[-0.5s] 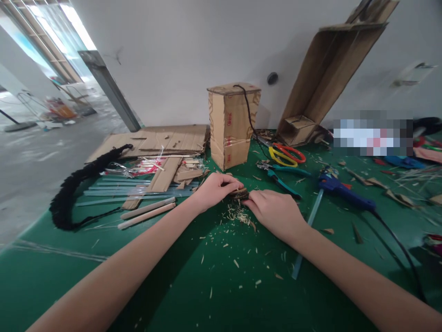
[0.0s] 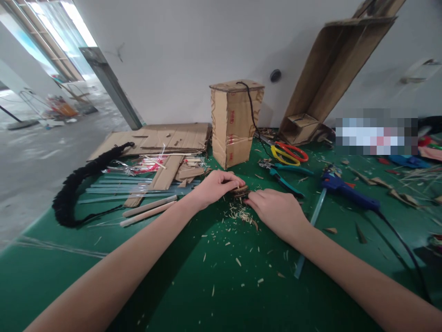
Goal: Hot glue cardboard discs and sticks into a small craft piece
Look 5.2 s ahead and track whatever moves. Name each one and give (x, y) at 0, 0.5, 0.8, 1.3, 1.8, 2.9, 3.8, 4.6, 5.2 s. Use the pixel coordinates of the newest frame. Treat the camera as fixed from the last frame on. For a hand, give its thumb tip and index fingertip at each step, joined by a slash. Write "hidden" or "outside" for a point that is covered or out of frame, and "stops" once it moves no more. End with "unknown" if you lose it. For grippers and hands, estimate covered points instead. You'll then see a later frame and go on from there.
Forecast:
small cardboard disc and stick craft piece: (240, 192) (240, 192) (241, 191) (240, 191) (241, 191) (242, 191) (241, 190) (239, 187) (238, 183)
left hand: (242, 185)/(246, 186) (241, 182)/(245, 185) (241, 182)/(246, 183) (241, 183)/(244, 184) (242, 182)/(244, 186) (244, 182)/(242, 188) (242, 182)/(246, 182) (240, 179)/(244, 181) (240, 175)/(241, 179)
right hand: (250, 201)/(256, 205) (250, 200)/(257, 206) (249, 199)/(256, 205) (249, 201)/(256, 206) (250, 201)/(256, 207) (251, 201)/(255, 207) (250, 200)/(255, 206) (248, 202)/(255, 206) (250, 198)/(255, 190)

